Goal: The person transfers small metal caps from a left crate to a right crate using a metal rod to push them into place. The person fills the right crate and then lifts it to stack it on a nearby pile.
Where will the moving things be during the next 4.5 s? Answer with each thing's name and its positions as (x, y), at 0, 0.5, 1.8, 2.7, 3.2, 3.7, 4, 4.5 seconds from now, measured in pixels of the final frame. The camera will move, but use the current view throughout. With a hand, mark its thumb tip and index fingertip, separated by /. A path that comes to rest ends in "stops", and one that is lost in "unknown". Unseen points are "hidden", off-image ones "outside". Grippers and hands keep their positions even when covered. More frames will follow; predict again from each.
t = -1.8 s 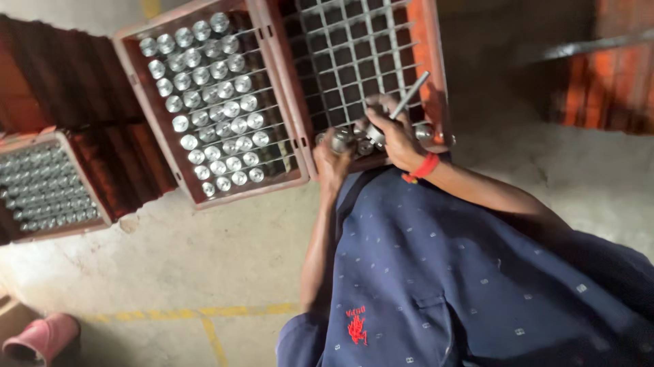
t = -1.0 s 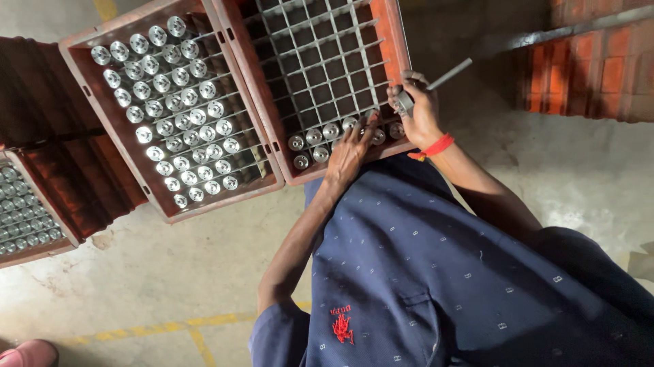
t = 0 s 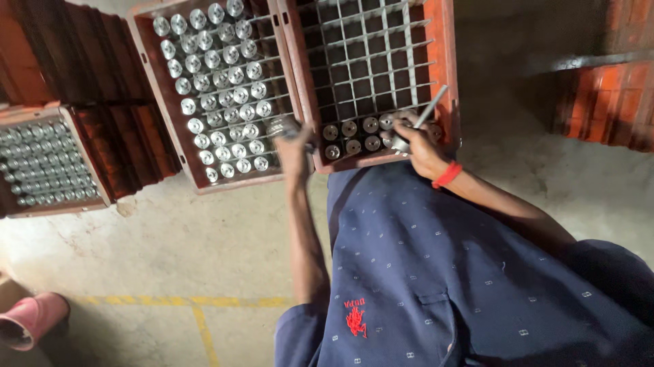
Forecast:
metal rod tool with cylindrical head: (420, 120) (419, 112) (435, 127) (415, 89) (541, 60) (516, 88) (445, 99) (396, 105)
small shiny metal cap: (285, 128) (385, 149) (434, 104) stops
small shiny metal cap: hidden hidden (257, 118) (402, 158) (336, 116) (327, 105) stops
small shiny metal cap: hidden hidden hidden hidden hidden (278, 67) (252, 76) (286, 103)
left hand: (309, 126)/(299, 128) (403, 156)/(398, 139) (243, 119)/(222, 107) (399, 140)/(392, 124) (373, 121)/(361, 85) (294, 82)/(267, 69) (273, 69)/(247, 59) (306, 103)/(299, 105)
right hand: (395, 120)/(393, 116) (390, 114)/(385, 108) (410, 125)/(408, 119) (387, 93)/(384, 86) (508, 61)/(506, 55) (483, 85)/(481, 81) (417, 100)/(415, 95) (368, 108)/(368, 100)

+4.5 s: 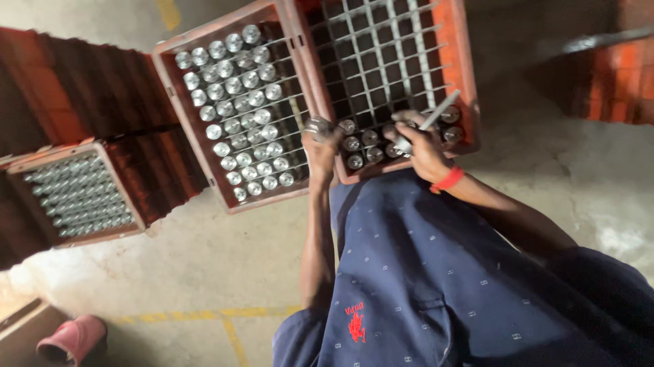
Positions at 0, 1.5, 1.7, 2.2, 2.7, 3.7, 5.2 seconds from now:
metal rod tool with cylindrical head: (427, 121) (453, 126) (453, 131) (422, 117) (438, 106) (455, 127) (495, 78)
small shiny metal cap: (320, 128) (364, 121) stops
small shiny metal cap: (273, 92) (271, 90) (265, 106) (368, 146) (406, 147) (382, 114) (382, 114)
small shiny metal cap: hidden hidden hidden hidden hidden (271, 105) (404, 121)
left hand: (342, 128)/(335, 129) (283, 97)/(257, 85) (273, 104)/(251, 96) (376, 154)/(372, 143) (425, 155)/(412, 136) (272, 95)/(254, 84) (425, 125)/(409, 104)
right hand: (400, 126)/(399, 119) (425, 124)/(423, 119) (426, 130)/(424, 124) (393, 118)/(389, 112) (412, 111)/(407, 105) (429, 122)/(426, 118) (464, 74)/(464, 67)

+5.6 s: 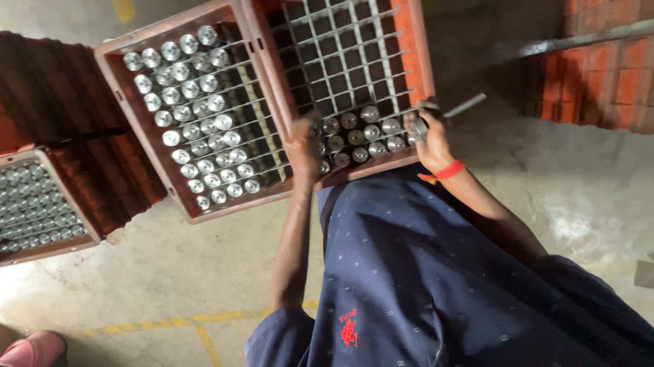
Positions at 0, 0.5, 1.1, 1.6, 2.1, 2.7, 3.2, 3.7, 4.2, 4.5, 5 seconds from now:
metal rod tool with cylindrical head: (448, 114) (422, 143) (388, 125) (429, 105) (470, 113) (430, 157) (392, 131) (407, 115) (483, 102) (461, 122) (409, 135)
small shiny metal cap: (219, 57) (216, 61) (340, 156) (380, 143) (388, 108) stops
small shiny metal cap: (207, 36) (207, 36) (207, 36) (207, 36) (207, 36) (206, 39) (313, 131) (377, 149) (410, 102) stops
left hand: (315, 129)/(316, 117) (222, 63)/(196, 47) (352, 162)/(345, 154) (396, 157)/(380, 137) (334, 124)/(337, 115) (211, 39)/(173, 21) (324, 140)/(325, 135) (396, 160)/(381, 137) (388, 144)/(395, 121) (271, 173)/(253, 158) (222, 201)/(207, 185)
right hand: (420, 106)/(417, 103) (397, 137)/(395, 134) (358, 128)/(356, 122) (401, 104)/(401, 99) (441, 109)/(440, 103) (407, 149)/(408, 143) (366, 131)/(366, 122) (383, 119)/(380, 115) (455, 98)/(455, 91) (433, 118)/(432, 112) (382, 135)/(381, 129)

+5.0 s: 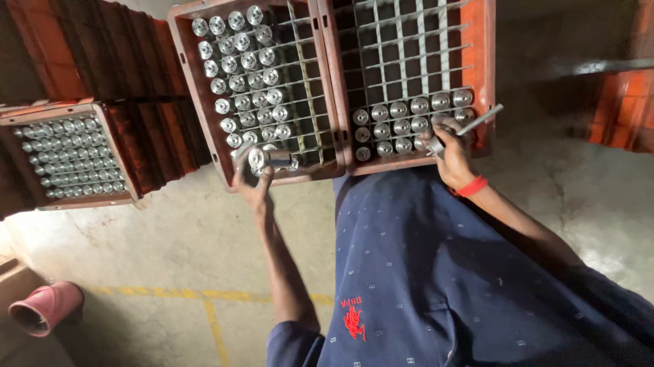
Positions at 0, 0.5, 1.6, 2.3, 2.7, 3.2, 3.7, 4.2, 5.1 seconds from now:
metal rod tool with cylindrical head: (464, 129) (448, 118) (480, 125) (436, 122) (456, 116) (502, 99) (469, 127) (437, 129) (528, 95)
small shiny metal cap: (269, 159) (400, 152) (363, 103) stops
small shiny metal cap: hidden (304, 165) (294, 164) (344, 131) (412, 144) (382, 98) stops
small shiny metal cap: hidden hidden hidden hidden hidden hidden (286, 135) (301, 132) (406, 98)
left hand: (271, 168)/(258, 152) (415, 161)/(408, 143) (306, 162)/(279, 150) (365, 133)/(356, 132) (432, 151)/(420, 135) (383, 125)/(395, 94) (297, 139)/(280, 128) (322, 132)/(313, 136) (416, 113)/(418, 84)
right hand: (435, 127)/(435, 121) (418, 115)/(417, 111) (452, 121)/(452, 116) (409, 122)/(408, 117) (427, 114)/(424, 112) (473, 92)/(474, 87) (442, 123)/(443, 118) (411, 130)/(411, 125) (497, 88)/(498, 81)

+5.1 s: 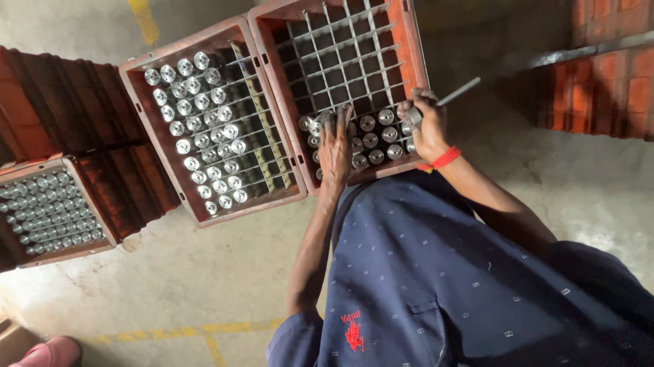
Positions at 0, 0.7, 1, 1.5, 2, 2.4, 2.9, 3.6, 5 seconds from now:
metal rod tool with cylindrical head: (441, 102) (397, 133) (386, 140) (377, 134) (461, 88) (439, 121) (410, 142) (398, 132) (410, 144)
small shiny metal cap: hidden (236, 147) (250, 170) (358, 160) (362, 118) (364, 107) stops
small shiny metal cap: hidden hidden hidden hidden hidden hidden (219, 144) (374, 161) (384, 100)
left hand: (345, 130)/(339, 105) (237, 154)/(221, 147) (236, 164)/(225, 157) (363, 168)/(356, 153) (365, 132)/(356, 104) (276, 142)/(269, 127) (218, 150)/(197, 139) (389, 172)/(380, 158) (238, 146)/(218, 135)
right hand: (415, 98)/(414, 92) (375, 134)/(376, 129) (364, 143)/(362, 139) (352, 133)/(350, 129) (432, 83)/(432, 76) (413, 117)/(411, 112) (386, 139)/(384, 135) (371, 135)/(368, 130) (386, 143)/(386, 138)

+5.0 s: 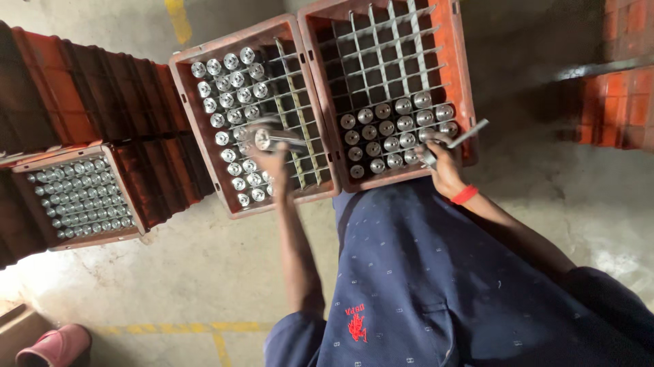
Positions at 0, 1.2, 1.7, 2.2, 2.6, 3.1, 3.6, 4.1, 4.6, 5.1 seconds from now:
metal rod tool with cylindrical head: (454, 143) (534, 101) (489, 128) (441, 139) (418, 125) (482, 94) (471, 130) (455, 150) (423, 119) (463, 99)
small shiny metal cap: (274, 140) (443, 94) (443, 94) (443, 94) (443, 94) (443, 94) (443, 94) (443, 94) (443, 94) hidden
small shiny metal cap: hidden hidden (262, 90) (287, 133) (386, 158) (355, 111) (344, 103) stops
small shiny metal cap: hidden (258, 70) (258, 70) (258, 70) (258, 70) (258, 70) (258, 70) (243, 90) (384, 161) (391, 140)
left hand: (290, 136)/(269, 125) (441, 123)/(437, 98) (278, 82)/(252, 74) (305, 128)/(297, 126) (392, 167)/(383, 143) (355, 130)/(348, 100) (278, 93)/(266, 74) (257, 85)/(231, 77) (395, 168)/(387, 157) (414, 144)/(390, 127)
right hand: (428, 141)/(428, 136) (505, 92)/(506, 86) (460, 124)/(461, 117) (415, 140)/(414, 133) (389, 128)/(387, 124) (451, 93)/(450, 85) (442, 123)/(441, 119) (428, 145)/(428, 139) (392, 126)/(392, 121) (437, 96)/(437, 89)

